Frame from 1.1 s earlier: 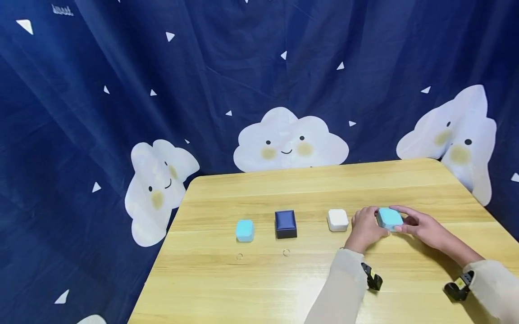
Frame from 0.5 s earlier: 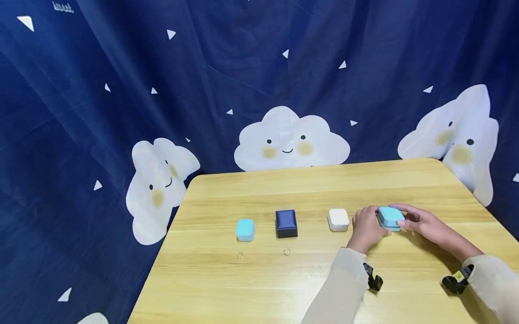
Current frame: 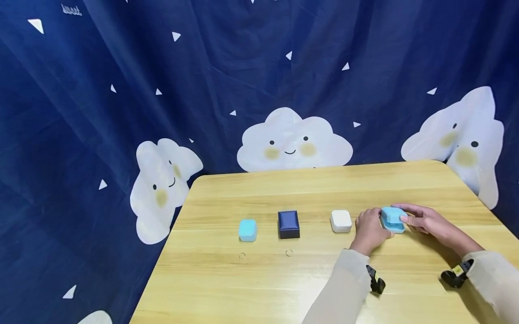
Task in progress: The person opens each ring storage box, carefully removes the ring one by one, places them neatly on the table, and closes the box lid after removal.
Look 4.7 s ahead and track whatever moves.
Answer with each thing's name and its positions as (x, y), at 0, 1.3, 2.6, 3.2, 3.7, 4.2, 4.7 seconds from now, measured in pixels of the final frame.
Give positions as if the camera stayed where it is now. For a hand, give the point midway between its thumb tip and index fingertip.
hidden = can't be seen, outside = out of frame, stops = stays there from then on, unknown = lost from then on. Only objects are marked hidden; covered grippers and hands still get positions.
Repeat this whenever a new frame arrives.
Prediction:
small silver ring: hidden (392, 224) (393, 223) (393, 222) (394, 223) (402, 232) (402, 250)
right hand: (399, 211) (401, 205) (396, 223) (397, 221) (398, 221) (404, 230) (403, 247)

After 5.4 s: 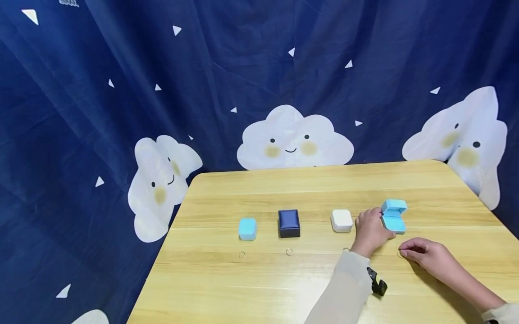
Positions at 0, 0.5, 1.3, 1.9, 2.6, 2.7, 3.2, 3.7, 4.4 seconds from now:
right hand: (401, 252) (400, 244) (406, 198) (398, 202) (398, 208) (397, 208) (398, 210) (399, 216) (399, 218)

